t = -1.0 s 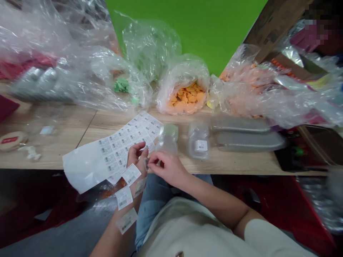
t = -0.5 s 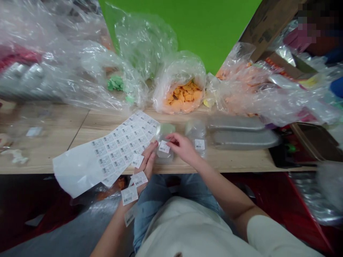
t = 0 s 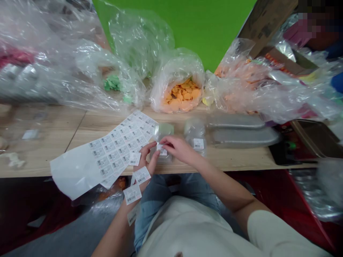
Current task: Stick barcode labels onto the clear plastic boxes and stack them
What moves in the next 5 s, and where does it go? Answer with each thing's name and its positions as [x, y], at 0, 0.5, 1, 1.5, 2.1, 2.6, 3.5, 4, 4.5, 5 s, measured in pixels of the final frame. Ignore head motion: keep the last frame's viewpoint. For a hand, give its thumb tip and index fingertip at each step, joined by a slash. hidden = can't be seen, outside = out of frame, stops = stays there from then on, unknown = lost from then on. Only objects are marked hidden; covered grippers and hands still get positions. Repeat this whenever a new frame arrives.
clear plastic box: [164, 141] [163, 141] [192, 136] [197, 138] [197, 138] [197, 138] [197, 138] [197, 138] hidden hidden
clear plastic box: hidden hidden [164, 142] [164, 142] [164, 142] [165, 143] [164, 142] [167, 143] [199, 140] [196, 138]
white barcode label: [162, 149] [159, 149] [193, 140] [202, 144] [202, 144] [202, 144] [202, 144] [202, 144] hidden hidden
white barcode label: [135, 158] [130, 158] [135, 156] [152, 166] [197, 135] [164, 149] [161, 147] [164, 152] [200, 145] [199, 144]
white barcode label: [141, 176] [137, 174] [139, 179] [140, 180] [141, 182] [139, 181] [144, 172] [122, 194] [145, 173] [166, 149]
white barcode label: hidden hidden hidden hidden [126, 184] [128, 184] [133, 178] [132, 178] [130, 178] hidden
white barcode label: [132, 193] [127, 193] [121, 202] [124, 200] [127, 199] [127, 198] [134, 192] [110, 228] [130, 196] [121, 194]
white barcode label: [133, 214] [129, 214] [124, 226] [125, 222] [127, 219] [129, 217] [134, 212] [132, 215] [130, 219] [123, 217]
left hand: [158, 152]/[155, 144] [150, 151]/[148, 144] [165, 156]/[163, 142] unknown
right hand: [163, 146]/[161, 146] [161, 158]/[161, 142] [189, 154]/[189, 134] [157, 164]/[155, 160] [202, 132]/[201, 130] [165, 144]/[159, 133] [164, 150]/[164, 135] [163, 171]/[159, 152] [201, 150]/[198, 141] [169, 149]/[167, 147]

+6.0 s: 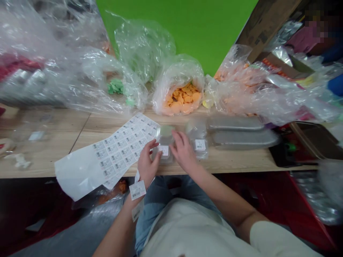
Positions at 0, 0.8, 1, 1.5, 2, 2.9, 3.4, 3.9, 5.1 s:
clear plastic box: [165, 143] [200, 138] stops
white barcode label: [163, 151] [201, 143] stops
white barcode label: hidden hidden hidden [138, 181] [157, 160] [163, 150] stops
white barcode label: [138, 190] [126, 197] [131, 186] [122, 188] [105, 205] [133, 193] [139, 190] [135, 191] [130, 188]
white barcode label: [138, 211] [130, 220] [134, 209] [126, 212] [110, 232] [134, 214] [139, 210] [136, 211] [132, 207]
left hand: [161, 151]/[157, 141] [164, 150]/[164, 143] [159, 143]/[157, 139] [151, 143]/[149, 140] [143, 153]/[148, 149] [156, 154]/[157, 143] [162, 151]/[157, 141] [158, 150]/[158, 144] [161, 157]/[153, 139]
right hand: [169, 147]/[168, 132] [195, 154]/[194, 138] [203, 152]/[201, 140] [145, 177]/[141, 178] [160, 155]/[155, 153] [166, 147]/[164, 137] [166, 148]/[164, 135] [169, 146]/[165, 139] [163, 146]/[160, 140]

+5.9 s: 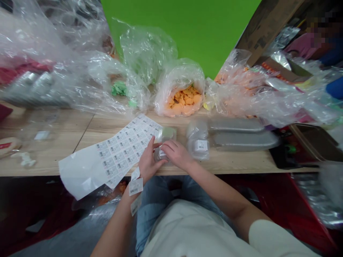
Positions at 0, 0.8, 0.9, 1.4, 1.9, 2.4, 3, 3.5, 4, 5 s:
white barcode label: [162, 153] [164, 154] [165, 154] [165, 152] [166, 151] [166, 152] [163, 150] [166, 153] [169, 154] [176, 147]
white barcode label: [135, 174] [137, 174] [138, 173] [133, 173] [134, 172] [134, 173] [135, 172] [135, 174] [139, 178] [145, 169]
white barcode label: [136, 186] [138, 187] [138, 185] [132, 186] [132, 186] [134, 186] [134, 185] [134, 186] [140, 192] [147, 182]
left hand: [167, 161]/[154, 137] [168, 161]/[159, 139] [168, 161]/[160, 139] [166, 158]/[163, 143] [166, 158]/[164, 144] [167, 159]/[164, 144] [164, 152]/[165, 147] [166, 159]/[165, 145] [169, 162]/[167, 147] [170, 150]/[174, 146]
right hand: [163, 152]/[162, 151] [170, 154]/[165, 150] [172, 152]/[166, 140] [171, 152]/[165, 149] [166, 145]/[166, 147] [172, 152]/[165, 151] [167, 147]/[166, 149] [170, 156]/[167, 157] [177, 159]/[173, 159] [182, 146]/[180, 134]

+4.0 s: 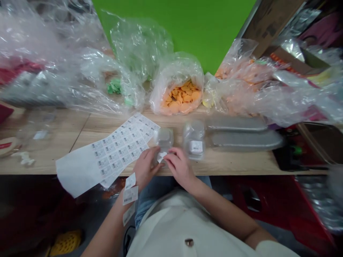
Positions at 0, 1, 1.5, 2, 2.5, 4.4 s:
white barcode label: [161, 156] [168, 150] [155, 152] [143, 150] [140, 156] hidden
white barcode label: [130, 181] [136, 172] hidden hidden hidden hidden
white barcode label: [130, 195] [136, 187] [109, 187] [99, 192] [93, 198] hidden
white barcode label: [129, 214] [117, 212] [109, 210] [98, 217] [84, 228] hidden
left hand: [162, 164]/[161, 149] [163, 153]/[168, 148] [155, 154]/[154, 150] [141, 150]/[144, 146] [135, 154]/[144, 151] unknown
right hand: [169, 162]/[164, 162] [175, 149]/[173, 136] [159, 152]/[156, 149] [147, 152]/[143, 149] [144, 157]/[137, 145] [145, 167]/[143, 169]

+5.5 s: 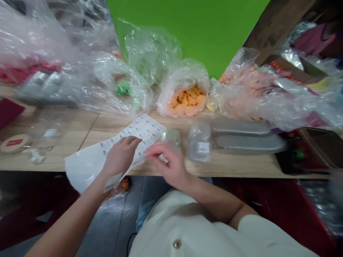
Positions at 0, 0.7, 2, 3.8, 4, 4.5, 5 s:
clear plastic box: [171, 141] [171, 145] [170, 146] [221, 131] [207, 138] [200, 139] [200, 139]
white barcode label: hidden [172, 153] [169, 151] [221, 128] [209, 143] [204, 146] [204, 146]
white barcode label: hidden [142, 189] [133, 190] hidden [131, 175] [148, 179] [162, 161]
white barcode label: hidden [138, 206] [132, 207] hidden [133, 193] stops
right hand: [154, 154]/[150, 154] [175, 150]/[171, 139] [172, 162]/[170, 148] [242, 122]/[213, 117] [209, 152]/[212, 128] [186, 153]/[179, 144] [170, 158]/[166, 160]

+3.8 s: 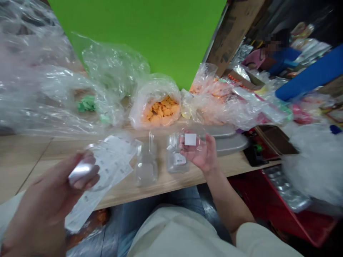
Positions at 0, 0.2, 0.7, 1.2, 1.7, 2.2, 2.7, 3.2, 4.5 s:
clear plastic box: [192, 141] [180, 151] [173, 152] [173, 152] [173, 152] [173, 152] [173, 152] [173, 152] hidden
clear plastic box: [146, 161] [146, 161] [148, 161] [146, 161] [139, 167] [138, 168] [140, 166] [136, 167] [178, 151]
white barcode label: [190, 139] [182, 156] [179, 158] [179, 158] [179, 158] [179, 158] [179, 158] [179, 158] hidden
white barcode label: hidden [90, 216] [121, 209] [132, 188] [135, 178] [136, 178] [138, 180] [134, 176] [181, 159]
white barcode label: hidden [96, 239] [100, 236] [103, 234] outside outside outside outside [138, 168]
left hand: [92, 153]/[94, 168] [126, 162]/[128, 170] [139, 168]/[141, 156] [134, 167]/[135, 155] [139, 191]/[134, 166] [136, 193]/[128, 174] [135, 193]/[137, 181] [103, 186]/[102, 176] [116, 167]/[115, 160]
right hand: [207, 132]/[183, 129] [183, 165]/[183, 140] [159, 171]/[152, 163] [141, 182]/[136, 185] [140, 173]/[133, 167] [139, 174]/[131, 164] [140, 174]/[132, 165] [132, 191]/[129, 171] [141, 166]/[138, 162]

